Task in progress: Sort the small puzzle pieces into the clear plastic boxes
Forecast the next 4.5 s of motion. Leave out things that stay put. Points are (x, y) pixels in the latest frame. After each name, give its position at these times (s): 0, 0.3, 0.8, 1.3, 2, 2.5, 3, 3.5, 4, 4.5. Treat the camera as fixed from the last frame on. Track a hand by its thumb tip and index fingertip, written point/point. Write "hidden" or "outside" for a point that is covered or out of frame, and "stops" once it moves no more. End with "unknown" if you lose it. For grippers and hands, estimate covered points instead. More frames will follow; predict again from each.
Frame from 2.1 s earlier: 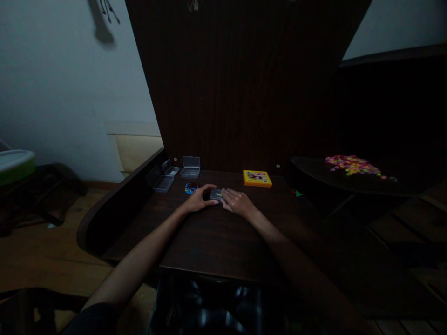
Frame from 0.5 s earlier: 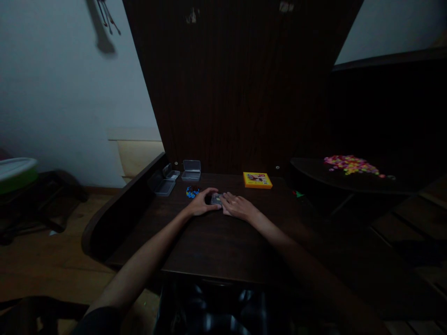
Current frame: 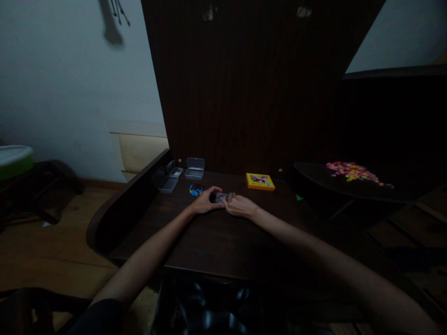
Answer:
clear plastic hinged box: (221, 198) (222, 198) (222, 198) (222, 199) (222, 198) (224, 200) (225, 202) (225, 202) (228, 202) (233, 198)
right hand: (227, 202)/(226, 199) (226, 202)/(227, 201) (225, 203)/(220, 196) (225, 207)/(224, 199) (226, 202)/(222, 198) (228, 209)/(225, 196) (230, 210)/(228, 198) (230, 210)/(228, 198) (232, 201)/(229, 198) (237, 180)/(237, 187)

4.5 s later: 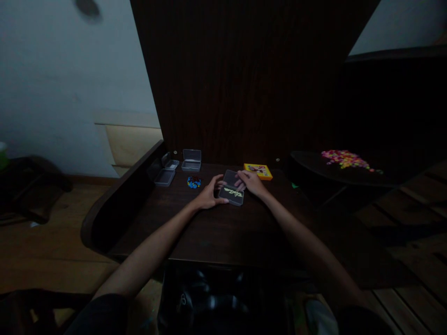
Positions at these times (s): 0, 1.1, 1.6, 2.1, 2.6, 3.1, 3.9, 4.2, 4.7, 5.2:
clear plastic hinged box: (233, 189) (194, 162) (210, 167) (207, 163) (208, 166) (190, 153) (182, 150) (181, 151) (178, 151) (178, 154)
pale yellow puzzle pieces: (233, 193) (196, 168) hidden hidden hidden (202, 174) hidden hidden hidden (193, 180)
left hand: (228, 203)/(225, 176) (194, 175)/(191, 156) (198, 182)/(212, 167) (195, 177)/(206, 163) (193, 176)/(208, 167) (183, 168)/(188, 154) (179, 166)/(179, 153) (179, 167)/(180, 154) (178, 166)/(175, 152) (184, 165)/(171, 152)
right hand: (236, 171)/(235, 178) (211, 159)/(203, 162) unknown

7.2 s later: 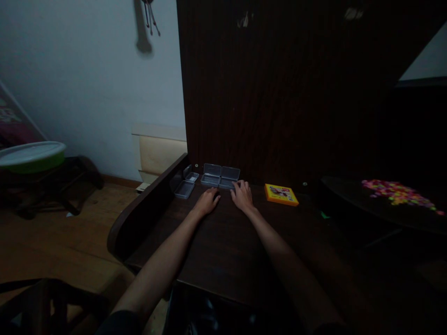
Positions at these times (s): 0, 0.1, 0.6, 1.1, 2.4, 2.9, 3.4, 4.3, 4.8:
yellow hinged case: (281, 195) (281, 195) (280, 194) (267, 203) (272, 215) (272, 213) (263, 205) (243, 187) (234, 179)
green puzzle pieces: hidden hidden hidden hidden (268, 227) (266, 224) (252, 214) (229, 195) (219, 187)
left hand: (220, 196)/(221, 193) (221, 197)/(222, 191) (222, 198)/(222, 195) (223, 199)/(223, 191) (250, 221)/(249, 206) (249, 215)/(245, 195) (234, 191)/(237, 189) (206, 180)/(212, 180) (209, 184)/(213, 179)
right hand: (233, 190)/(231, 183) (238, 191)/(236, 185) (282, 200)/(279, 194) (267, 213)/(267, 198) (291, 202)/(285, 206) (293, 201)/(287, 201) (268, 206)/(262, 211) unknown

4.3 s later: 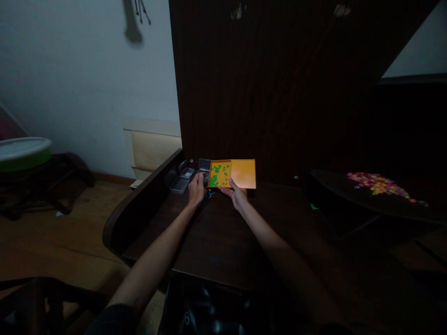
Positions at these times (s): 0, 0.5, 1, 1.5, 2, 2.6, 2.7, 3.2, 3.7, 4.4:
yellow hinged case: (236, 181) (228, 173) (224, 175) (220, 177) stops
green puzzle pieces: (223, 188) (214, 181) (212, 182) (211, 183) (211, 188) stops
left hand: (201, 174)/(207, 175) (204, 178)/(208, 174) (219, 194)/(209, 172) (217, 194)/(210, 179) (214, 192)/(211, 180) (212, 190)/(208, 184) (212, 192)/(211, 184) stops

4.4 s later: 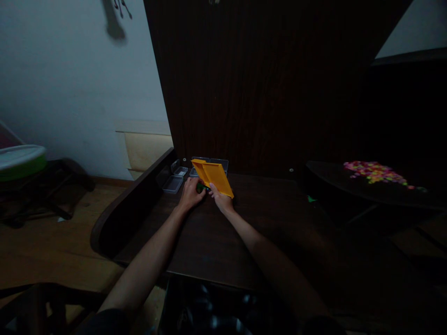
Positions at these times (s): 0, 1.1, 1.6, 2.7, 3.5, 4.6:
yellow hinged case: (212, 177) (235, 184) (234, 183) (236, 183) (254, 177) (253, 180)
left hand: (204, 189)/(203, 185) (206, 182)/(192, 180) (204, 182)/(193, 183) (204, 185)/(194, 182) (210, 194)/(207, 180) (195, 181)/(191, 176)
right hand: (211, 183)/(210, 189) (234, 188)/(230, 193) (234, 188)/(231, 193) (236, 188)/(233, 195) (254, 181)/(251, 194) (258, 181)/(257, 183)

